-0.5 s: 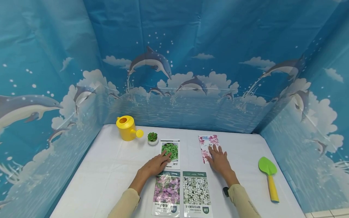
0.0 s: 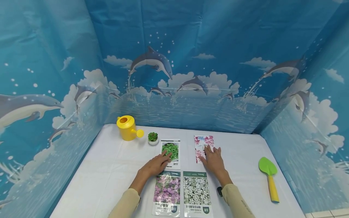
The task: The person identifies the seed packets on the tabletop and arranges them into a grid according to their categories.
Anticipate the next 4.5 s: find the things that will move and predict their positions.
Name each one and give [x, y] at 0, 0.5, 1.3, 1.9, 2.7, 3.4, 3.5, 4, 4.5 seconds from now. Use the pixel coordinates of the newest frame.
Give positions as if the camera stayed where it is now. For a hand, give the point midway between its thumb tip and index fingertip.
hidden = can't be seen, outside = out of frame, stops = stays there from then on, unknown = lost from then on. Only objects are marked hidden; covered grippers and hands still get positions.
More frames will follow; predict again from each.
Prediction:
pink floral seed packet: [204, 149] [200, 150] [195, 152] stops
right hand: [208, 152] [204, 153] [197, 155] [195, 156] [195, 156] [196, 157] [195, 157] [196, 157] [195, 153]

